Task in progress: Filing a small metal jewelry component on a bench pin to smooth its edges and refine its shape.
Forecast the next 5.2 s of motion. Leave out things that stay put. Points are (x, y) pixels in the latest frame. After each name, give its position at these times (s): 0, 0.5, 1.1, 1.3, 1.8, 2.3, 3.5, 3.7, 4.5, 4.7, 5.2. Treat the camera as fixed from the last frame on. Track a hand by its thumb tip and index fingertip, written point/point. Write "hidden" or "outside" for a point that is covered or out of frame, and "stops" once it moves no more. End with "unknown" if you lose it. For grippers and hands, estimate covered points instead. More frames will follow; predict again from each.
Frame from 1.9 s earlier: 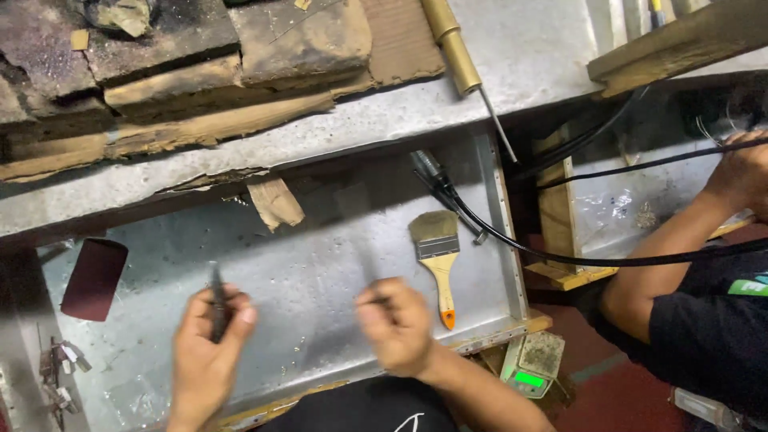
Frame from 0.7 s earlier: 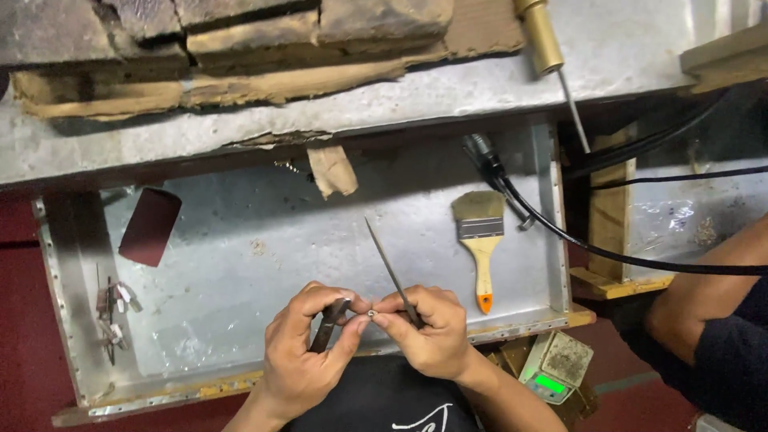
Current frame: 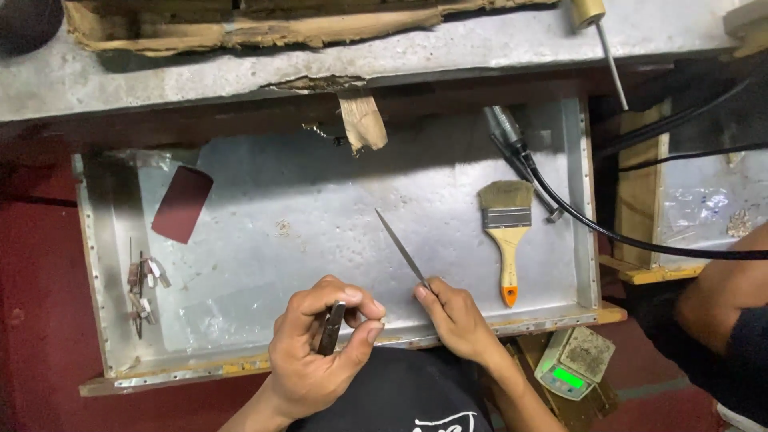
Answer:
flat metal hand file: (406, 256) (465, 260) (452, 202) (451, 184) (445, 182) (448, 190) (436, 193) (434, 179) (400, 189) (396, 182) (398, 178)
small dark pliers: (331, 328) (346, 368) (340, 279) (336, 256) (333, 257) (336, 266) (360, 264) (352, 242) (321, 171) stops
small metal jewelry component: (382, 322) (396, 351) (393, 268) (390, 250) (388, 250) (391, 258) (400, 231) (387, 207) (370, 147) stops
left hand: (374, 323)/(354, 300) (387, 352)/(366, 335) (388, 271)/(358, 246) (385, 252)/(355, 223) (385, 255)/(353, 222) (388, 263)/(356, 232) (354, 290)/(385, 222) (341, 261)/(368, 199) (303, 171)/(360, 140) stops
right hand: (419, 289)/(434, 309) (442, 303)/(433, 298) (402, 270)/(396, 266) (398, 252)/(393, 250) (397, 252)/(391, 249) (400, 261)/(394, 257) (408, 233)/(405, 230) (418, 221)/(413, 210) (434, 240)/(426, 203) (430, 235)/(425, 195) (429, 224)/(425, 199)

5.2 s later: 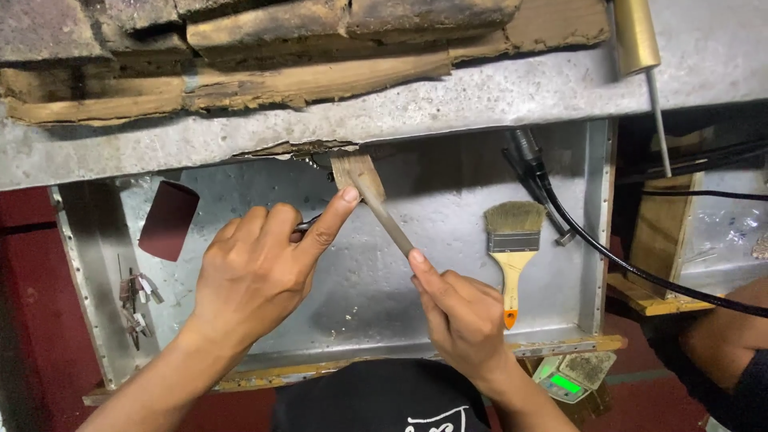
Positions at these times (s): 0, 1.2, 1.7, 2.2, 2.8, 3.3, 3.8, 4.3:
flat metal hand file: (391, 227) (390, 220) (388, 220) (389, 217) (393, 228) (390, 213) (379, 210) (386, 221)
right hand: (423, 277)/(420, 257) (442, 271)/(413, 257) (441, 266)/(409, 252) (446, 269)/(412, 255) (448, 274)/(416, 263) (420, 263)/(418, 243) (417, 254)/(405, 238) (427, 263)/(409, 249)

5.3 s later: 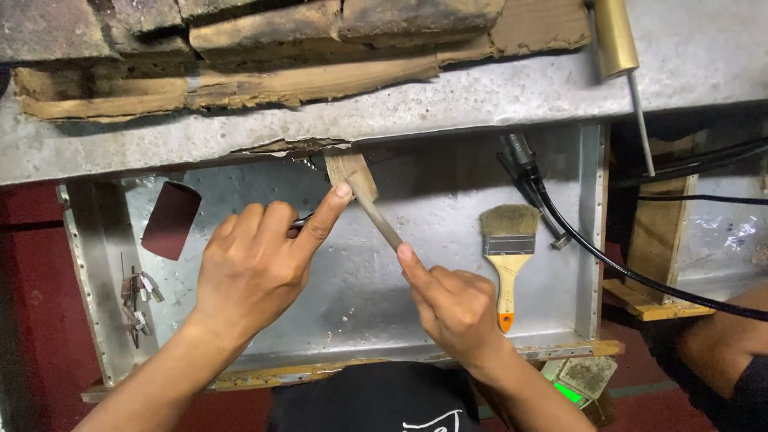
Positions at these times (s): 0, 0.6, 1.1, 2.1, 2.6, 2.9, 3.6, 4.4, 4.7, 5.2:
flat metal hand file: (382, 224) (382, 221) (430, 223) (420, 212) (386, 237) (382, 228) (385, 232) (370, 207) (370, 207) (387, 230)
small dark pliers: (298, 227) (299, 223) (333, 283) (310, 247) (297, 226) (300, 222) stops
small metal jewelry component: (354, 196) (354, 193) (398, 283) (363, 226) (357, 199) stops
left hand: (276, 217)/(342, 189) (276, 218)/(341, 188) (331, 273)/(376, 269) (323, 250)/(350, 219) (296, 223)/(345, 194) (280, 218)/(347, 193) (281, 224)/(346, 193) (287, 225)/(345, 195) (285, 226)/(346, 195) (280, 225)/(346, 196)
right hand: (414, 265)/(405, 248) (407, 260)/(404, 241) (410, 293)/(415, 258) (422, 271)/(409, 246) (411, 278)/(401, 241) (409, 272)/(401, 238) (411, 274)/(407, 243) (398, 261)/(394, 228) (399, 258)/(395, 226) (411, 274)/(407, 242)

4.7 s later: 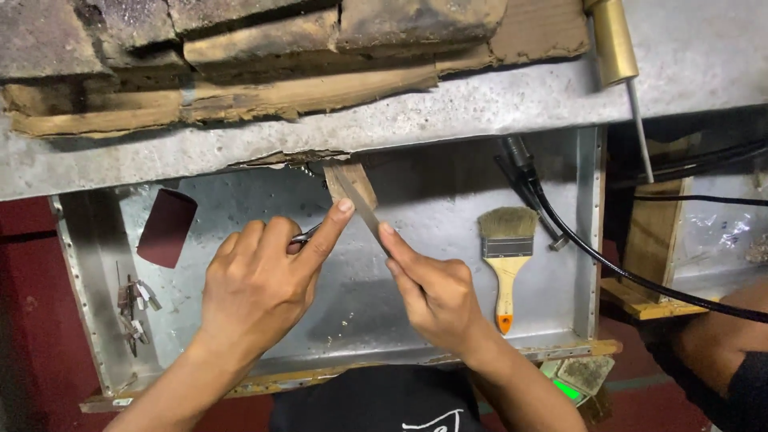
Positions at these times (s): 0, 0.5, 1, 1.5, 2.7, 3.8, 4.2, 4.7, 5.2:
flat metal hand file: (368, 216) (386, 239) (379, 234) (371, 219) (375, 233) (394, 243) (414, 241) (447, 262) (398, 229)
small dark pliers: (301, 239) (303, 239) (302, 238) (303, 238) (303, 234) (303, 234) (336, 305) (352, 341) (314, 271)
small metal jewelry component: (355, 209) (357, 210) (355, 208) (355, 209) (353, 210) (351, 209) (398, 293) (412, 311) (351, 228)
left hand: (284, 238)/(345, 207) (278, 237)/(345, 207) (274, 237)/(346, 206) (280, 235)/(345, 207) (279, 232)/(345, 209) (281, 231)/(343, 210) (340, 303)/(375, 282) (347, 364)/(392, 300) (328, 283)/(340, 224)
right hand: (399, 267)/(394, 235) (411, 282)/(407, 251) (408, 278)/(403, 251) (402, 268)/(397, 240) (401, 279)/(396, 243) (412, 273)/(404, 238) (401, 297)/(401, 277) (414, 309)/(415, 299) (398, 281)/(419, 232)

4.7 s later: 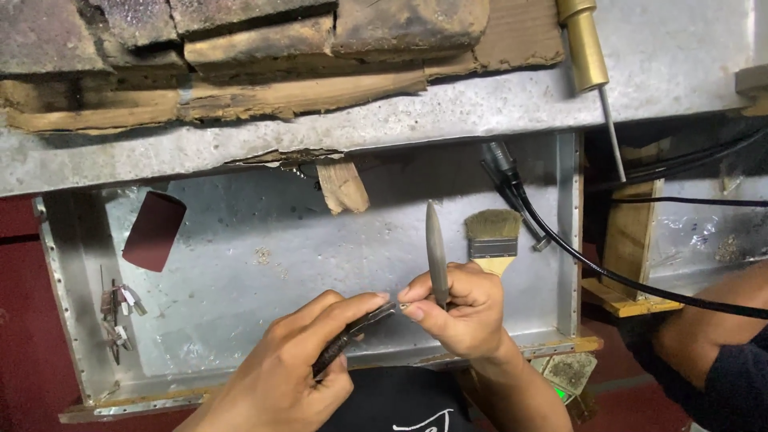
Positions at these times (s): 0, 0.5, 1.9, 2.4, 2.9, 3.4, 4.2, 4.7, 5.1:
flat metal hand file: (437, 258) (389, 227) (381, 225) (383, 241) (359, 217) (368, 221) (383, 238) (359, 212) (382, 239)
small dark pliers: (346, 336) (308, 266) (301, 236) stops
small metal jewelry component: (403, 306) (344, 224) (352, 207) stops
left hand: (341, 358)/(384, 295) (322, 279)/(334, 221) (303, 231)/(340, 203) (284, 227)/(347, 203) (283, 224)/(347, 206) (284, 226)/(346, 207) (284, 228)/(348, 206) (284, 228)/(345, 204) (290, 233)/(340, 203)
right hand: (405, 304)/(407, 294) (390, 278)/(410, 230) (399, 279)/(393, 232) (403, 277)/(392, 240) (388, 266)/(378, 226) (395, 272)/(388, 234) (399, 276)/(391, 239) (385, 267)/(378, 224) (397, 276)/(392, 233)

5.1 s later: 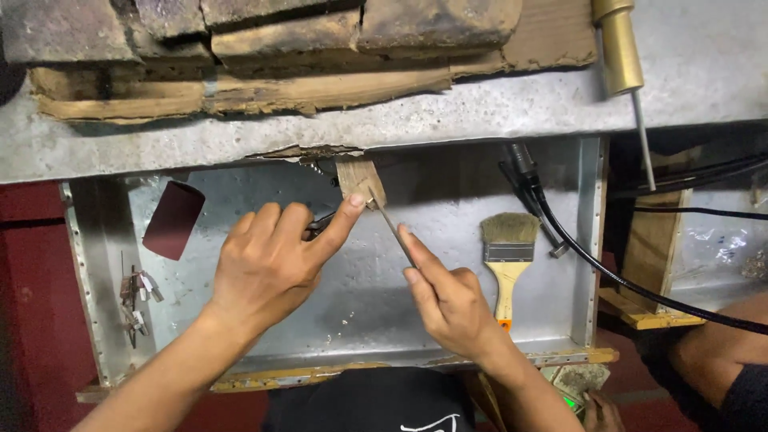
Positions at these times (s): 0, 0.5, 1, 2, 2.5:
flat metal hand file: (397, 236) (473, 229) (434, 252) (400, 234) (377, 213)
small dark pliers: (318, 226) (350, 327) (357, 343) (322, 229) (322, 227)
small metal jewelry component: (370, 204) (397, 285) (407, 303) (372, 204) (368, 203)
left hand: (306, 227)/(358, 199) (369, 341)/(391, 282) (367, 362)/(395, 300) (285, 236)/(360, 196) (284, 236)/(355, 197)
right hand: (411, 275)/(408, 232) (444, 268)/(439, 252) (407, 304)/(406, 296) (412, 273)/(409, 242) (397, 256)/(395, 227)

